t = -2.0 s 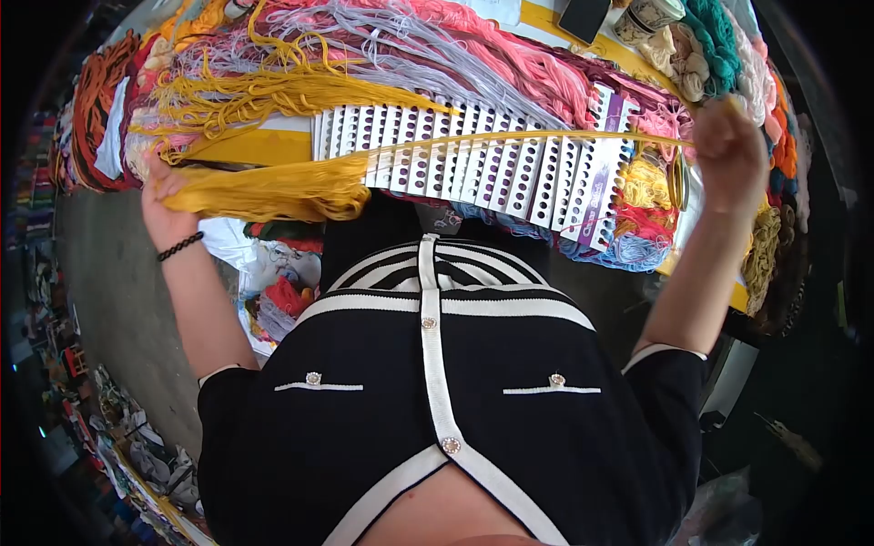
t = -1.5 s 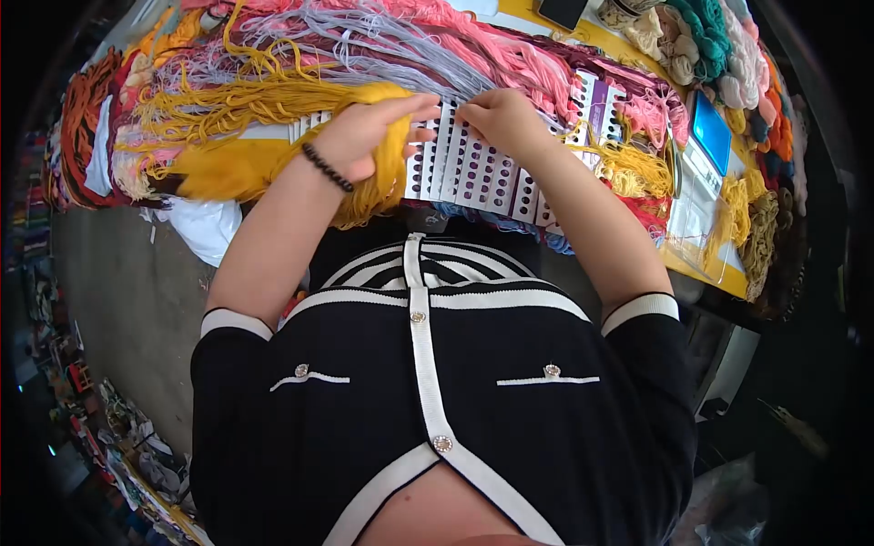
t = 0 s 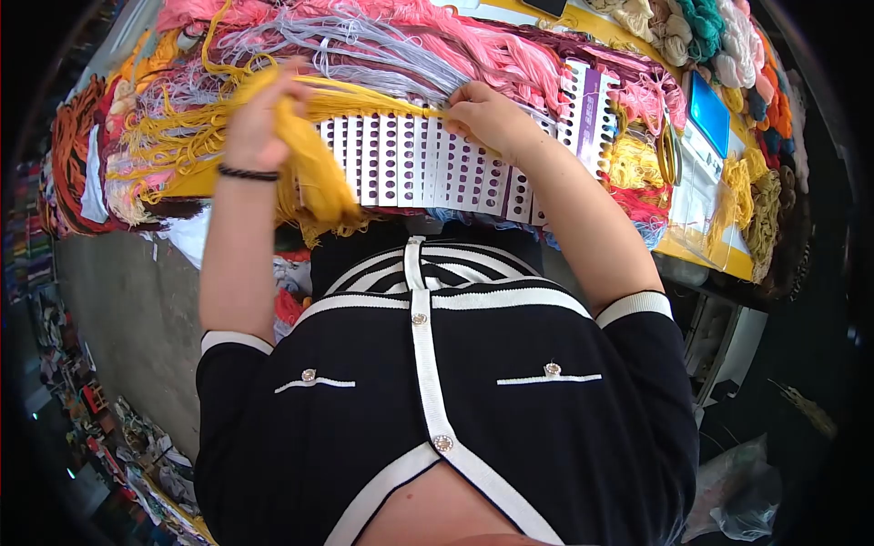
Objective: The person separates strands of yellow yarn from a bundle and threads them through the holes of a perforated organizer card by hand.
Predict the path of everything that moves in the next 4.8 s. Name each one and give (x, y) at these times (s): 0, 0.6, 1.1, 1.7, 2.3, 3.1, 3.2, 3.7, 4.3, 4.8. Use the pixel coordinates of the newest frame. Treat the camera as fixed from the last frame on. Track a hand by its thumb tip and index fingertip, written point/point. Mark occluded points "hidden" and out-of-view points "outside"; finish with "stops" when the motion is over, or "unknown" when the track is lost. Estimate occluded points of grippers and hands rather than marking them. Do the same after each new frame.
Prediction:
yellow yarn bundle: (303, 143) (246, 165) (251, 163) (259, 159) (243, 162) (92, 139) (190, 100) (302, 163) (282, 143) (294, 147)
yellow yarn strand: (376, 98) (331, 102) (330, 93) (331, 100) (325, 95) hidden hidden hidden hidden hidden
left hand: (290, 76)/(303, 65) (231, 95)/(227, 72) (224, 71)/(228, 82) (240, 83)/(244, 89) (213, 82)/(221, 85) unknown
right hand: (453, 114)/(451, 114) (447, 121)/(448, 117) (439, 132)/(451, 121) (426, 116)/(430, 106) (436, 95)/(430, 97) (476, 105)/(455, 123) (498, 107)/(476, 123) (398, 182)/(385, 178) (427, 125)/(402, 122) (392, 137)/(386, 152)

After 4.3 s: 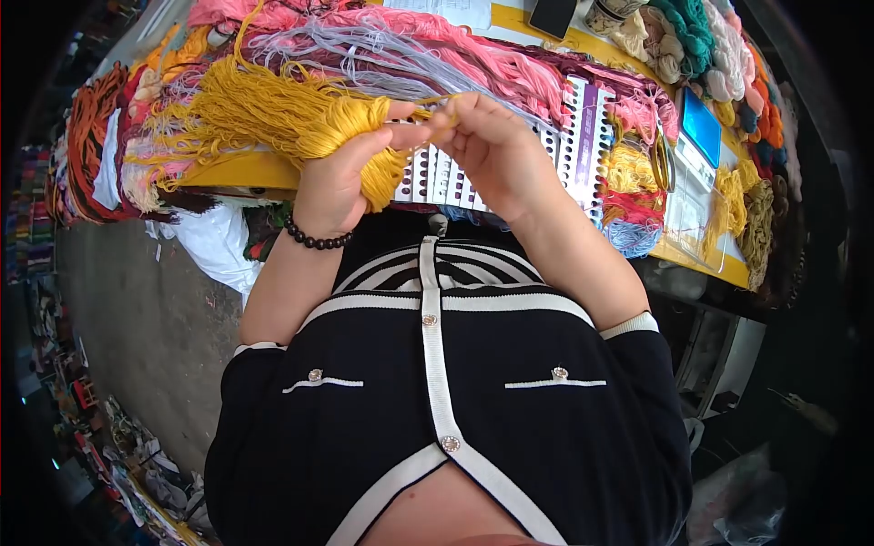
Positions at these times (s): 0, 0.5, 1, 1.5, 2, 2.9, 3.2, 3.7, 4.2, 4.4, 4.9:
yellow yarn bundle: (321, 123) (330, 128) (336, 128) (338, 128) (331, 115) (343, 112) (352, 108) (353, 104) (339, 113) (333, 120) (355, 109)
yellow yarn strand: (434, 104) (436, 114) (440, 118) (443, 119) (488, 89) (588, 154) (589, 154) (477, 120) (461, 112) (411, 92) (386, 62)
left hand: (388, 134)/(407, 104) (401, 146)/(420, 111) (405, 141)/(423, 111) (413, 140)/(430, 112) (308, 86)/(326, 80) (444, 110)/(451, 114) (463, 118)/(460, 110) (457, 104)/(454, 95) (439, 96)/(449, 87) (331, 55)/(342, 43) (404, 114)/(424, 89)
right hand: (450, 115)/(429, 113) (421, 124)/(413, 138) (424, 130)/(415, 134) (426, 133)/(423, 138) (558, 78)/(538, 71) (474, 128)/(477, 143) (478, 119)/(476, 136) (479, 119)/(477, 125) (478, 116)/(475, 117) (474, 125)/(473, 125) (428, 109)/(421, 110)

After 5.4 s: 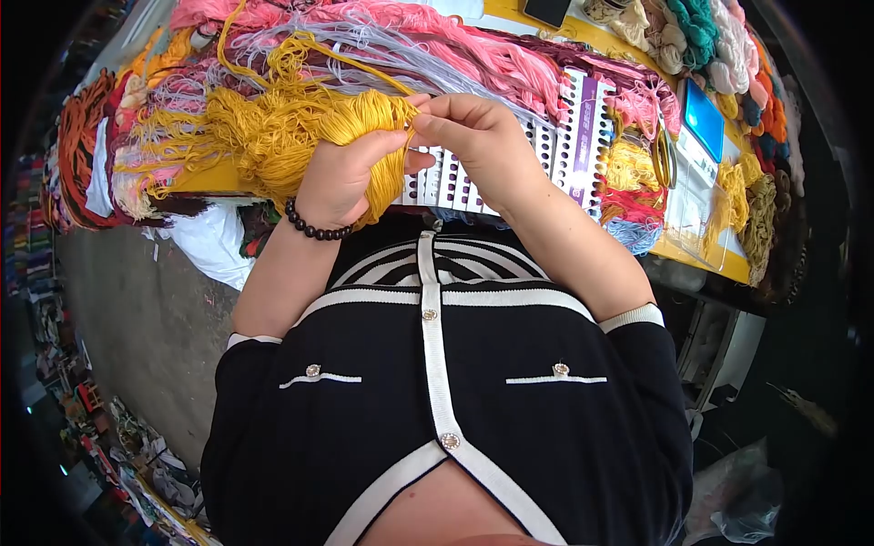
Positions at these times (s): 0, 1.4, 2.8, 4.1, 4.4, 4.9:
yellow yarn bundle: (335, 126) (339, 128) (244, 73) (363, 90) (340, 90) (298, 84)
yellow yarn strand: hidden (420, 125) (662, 181) (508, 125) (468, 119) (417, 97)
left hand: (404, 131)/(420, 103) (408, 133)/(422, 104) (300, 29)/(320, 20) (476, 110)/(481, 94) (427, 83)/(436, 75) (340, 74)/(356, 62)
right hand: (421, 123)/(413, 122) (434, 124)/(428, 120) (570, 120)/(569, 117) (510, 110)/(500, 106) (492, 120)/(487, 119) (471, 109)/(468, 111)

